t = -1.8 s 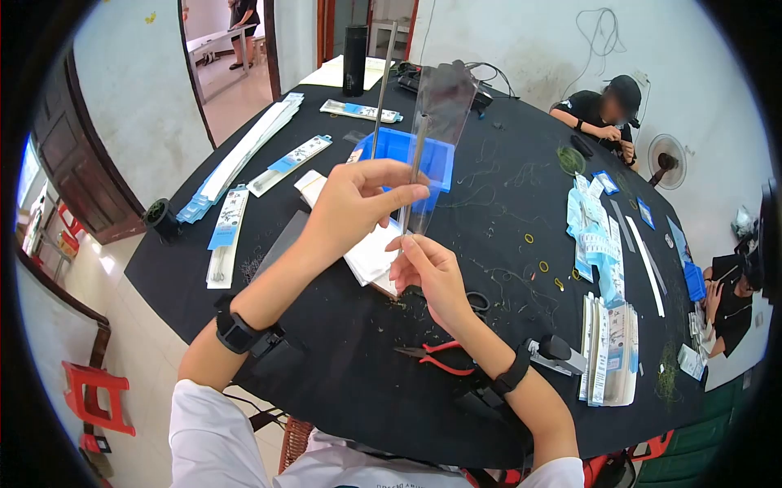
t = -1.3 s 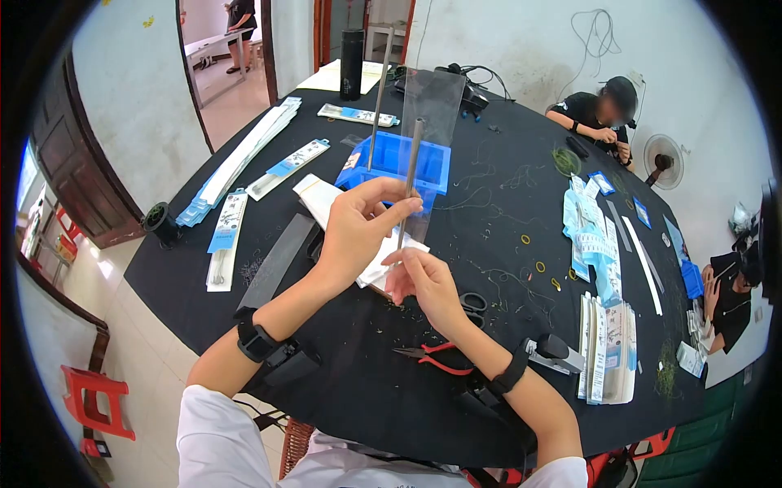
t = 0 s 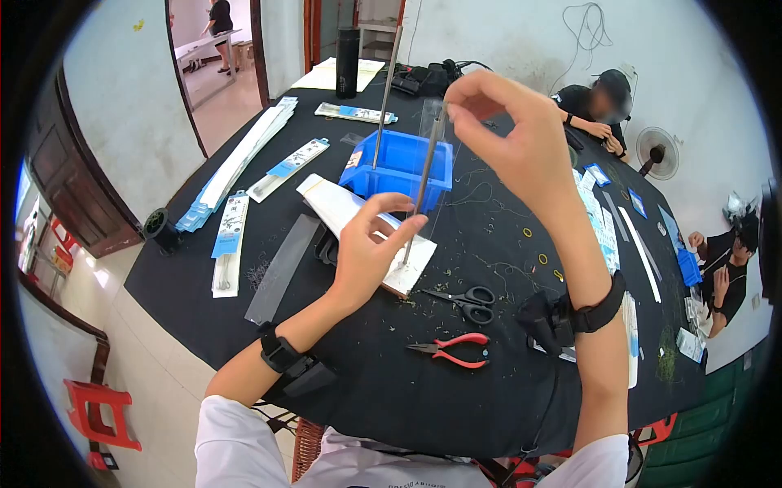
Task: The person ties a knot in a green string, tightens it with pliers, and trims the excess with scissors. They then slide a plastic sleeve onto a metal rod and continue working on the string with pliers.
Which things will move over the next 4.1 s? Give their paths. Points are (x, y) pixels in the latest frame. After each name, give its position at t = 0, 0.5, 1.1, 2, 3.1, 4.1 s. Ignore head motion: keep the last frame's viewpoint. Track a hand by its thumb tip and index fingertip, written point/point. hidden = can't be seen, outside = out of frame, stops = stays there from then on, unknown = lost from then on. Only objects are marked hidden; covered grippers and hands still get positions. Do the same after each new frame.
clear plastic sleeve: (428, 152) (427, 86) (363, 192) (270, 265) (289, 263) (300, 270)
thin green string: hidden hidden hidden hidden (478, 207) (460, 304)
left hand: (410, 216)/(407, 208) (426, 7)/(487, 81) (331, 339)/(338, 328) (247, 312)/(252, 318) (257, 307)/(255, 308) (452, 309)/(455, 310)
right hand: (459, 113)/(462, 105) (504, 85)/(487, 59) (361, 203)/(338, 203) (301, 212)/(301, 211) (477, 205)/(478, 198) (473, 284)/(460, 273)

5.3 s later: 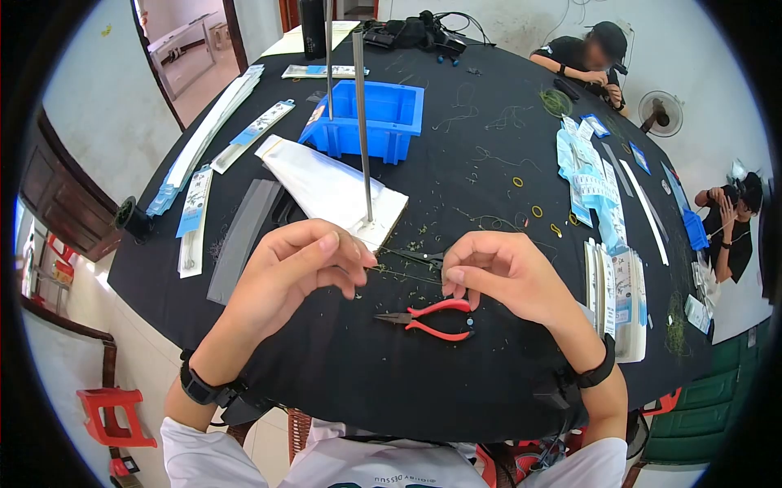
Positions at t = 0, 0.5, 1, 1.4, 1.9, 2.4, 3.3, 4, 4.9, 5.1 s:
thin green string: (406, 273) (395, 288) (395, 284) (385, 275) (439, 282) (434, 303) (433, 288) (427, 275) stops
left hand: (325, 231)/(353, 257) (324, 266)/(340, 284) (310, 244)/(326, 258) (356, 294)/(367, 255) (378, 245)/(417, 255) (419, 304)/(431, 303) (423, 291)/(431, 296) (411, 282)/(417, 277) (407, 279)/(412, 272) (411, 281)/(416, 280)
right hand: (453, 274)/(449, 278) (462, 276)/(456, 271) (463, 302)/(454, 283) (471, 299)/(463, 280) (454, 312)/(450, 288) (449, 309)/(433, 284) (447, 291)/(442, 277) (444, 277)/(444, 262) (437, 278)/(431, 268) (434, 279)/(428, 269)

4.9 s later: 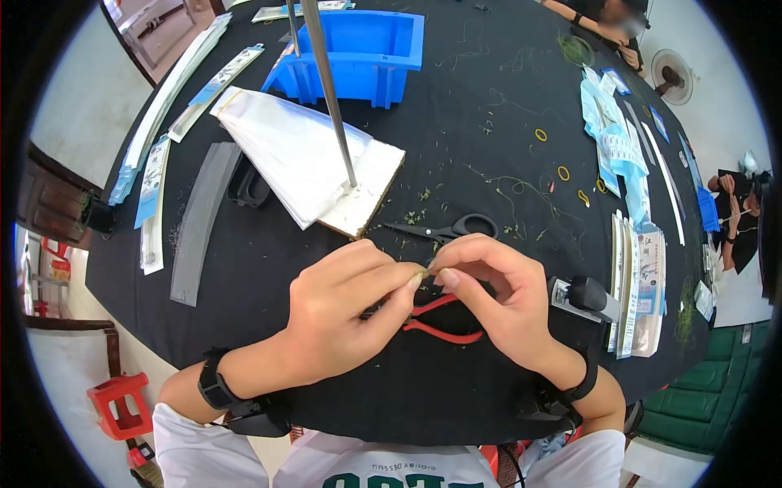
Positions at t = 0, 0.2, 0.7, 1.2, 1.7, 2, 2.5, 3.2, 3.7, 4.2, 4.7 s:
thin green string: (425, 273) (426, 272) (425, 267) (427, 271) (419, 264) (412, 255) (407, 250) (406, 255) (412, 261) (416, 265) (417, 269)
red-handled pliers: (433, 320) (433, 320) (433, 320) (433, 320) (433, 320) (421, 316) (471, 294) (471, 264) (471, 267) (473, 281) (470, 286)
left hand: (405, 280)/(412, 272) (410, 280)/(417, 277) (407, 277)/(417, 269) (409, 279)/(416, 272) (406, 271)/(413, 266) (400, 261)/(412, 262) (395, 254)/(411, 261) (398, 258)/(413, 268) (404, 264)/(417, 274) (410, 270)/(420, 279) (405, 272)/(415, 280)
right hand: (447, 277)/(438, 263) (443, 277)/(434, 264) (440, 273)/(437, 261) (442, 275)/(445, 267) (440, 319)/(452, 295) (436, 343)/(443, 322) (471, 303)/(477, 296) (470, 291)/(476, 270) (473, 292)/(483, 276) (466, 300)/(482, 292) (462, 308)/(482, 298)

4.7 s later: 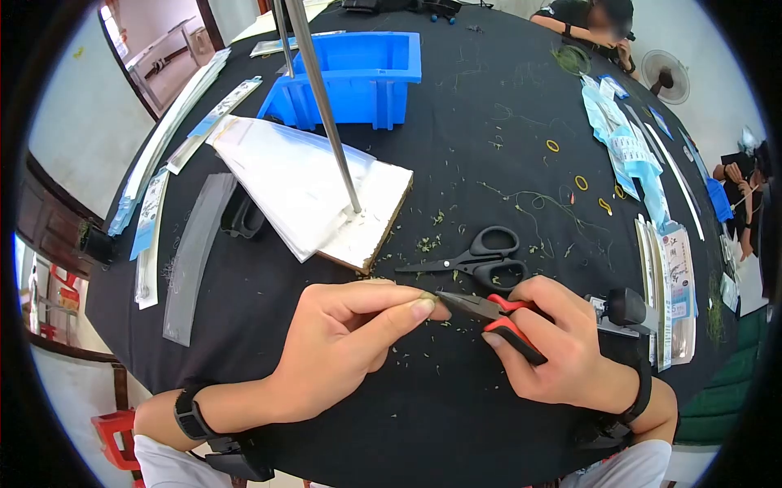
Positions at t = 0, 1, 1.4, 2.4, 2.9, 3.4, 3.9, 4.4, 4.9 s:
thin green string: (435, 299) (454, 340) (458, 350) (455, 348) (421, 293) (431, 317) stops
red-handled pliers: (499, 315) (514, 305) (486, 336) (476, 358) (501, 331) (484, 347) (482, 344) (476, 338) (477, 331)
left hand: (421, 303)/(434, 313) (439, 341)/(449, 344) (447, 353)/(454, 348) (445, 357)/(449, 355) (408, 299)/(410, 294) (418, 322)/(421, 317) (425, 327)/(426, 326) (419, 321)/(424, 320) (428, 317)/(426, 313)
right hand: (491, 341)/(514, 327) (486, 338)/(493, 310) (487, 356)/(492, 336) (482, 366)/(490, 348) (489, 362)/(475, 345) (478, 380)/(462, 362) (471, 378)/(476, 368) (469, 374)/(472, 360) (480, 366)/(486, 374)

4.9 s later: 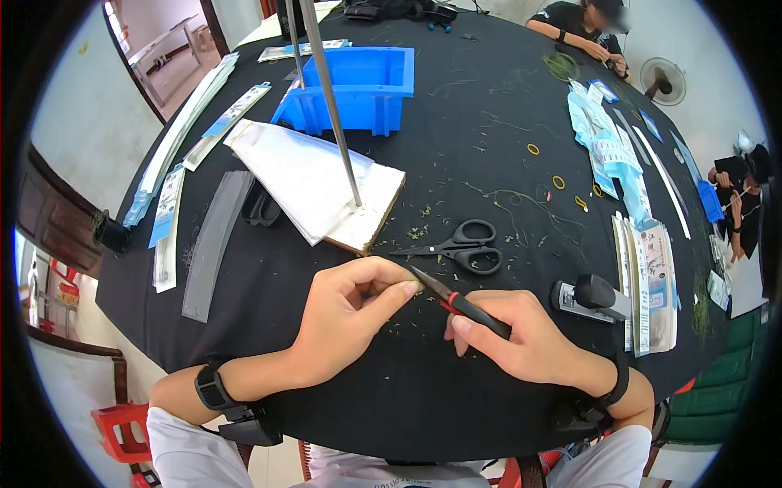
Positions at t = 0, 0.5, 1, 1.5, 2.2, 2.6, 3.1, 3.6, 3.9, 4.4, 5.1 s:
thin green string: (420, 287) (420, 287) (419, 285) (418, 284) (415, 280) (416, 286) (422, 286) (403, 261) (404, 262) (407, 265) (416, 274)
red-handled pliers: (455, 301) (453, 307) (456, 302) (456, 302) (458, 320) (460, 323) (461, 317) (465, 304) (469, 273) (465, 279) (474, 294)
left hand: (414, 286)/(413, 285) (409, 290)/(413, 290) (408, 288)/(411, 287) (407, 288)/(411, 285) (392, 297)/(410, 281) (389, 314)/(410, 291) (398, 297)/(414, 287) (387, 273)/(389, 266) (387, 262)/(397, 262) (390, 268)/(403, 267) (405, 280)/(413, 283)
right hand: (456, 327)/(464, 339) (451, 330)/(459, 334) (456, 326)/(464, 343) (456, 327)/(459, 324) (451, 346)/(447, 354) (456, 349)/(469, 360) (455, 341)/(468, 363) (460, 333)/(461, 319) (467, 303)/(477, 276) (463, 309)/(474, 282) (457, 320)/(477, 308)

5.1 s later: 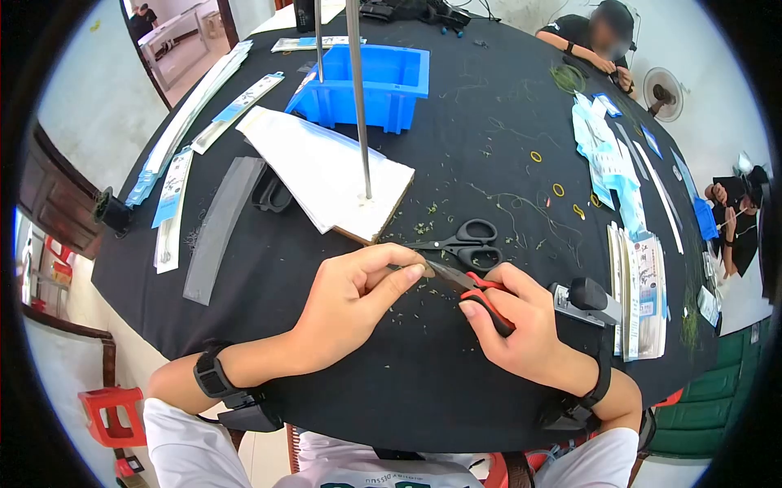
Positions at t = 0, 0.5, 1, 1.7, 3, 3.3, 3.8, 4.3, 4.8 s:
thin green string: (424, 266) (424, 269) (428, 257) (418, 263) (426, 272) (421, 268) (429, 267) (446, 308) (445, 309)
red-handled pliers: (477, 288) (476, 287) (484, 274) (471, 287) (472, 289) (471, 289) (469, 289) (474, 281) (467, 294)
left hand: (415, 270)/(421, 275) (417, 271)/(421, 288) (406, 258)/(416, 304) (406, 265)/(422, 256) (418, 272)/(424, 284) (413, 269)/(421, 278) (416, 270)/(419, 264) (431, 308)/(440, 299) (434, 313)/(438, 315)
right hand: (460, 312)/(479, 302) (463, 306)/(480, 298) (474, 291)/(480, 285) (460, 308)/(478, 297) (465, 305)/(464, 304) (465, 305)/(465, 304) (469, 303)/(460, 311) (457, 318)/(457, 305) (463, 313)/(465, 297)

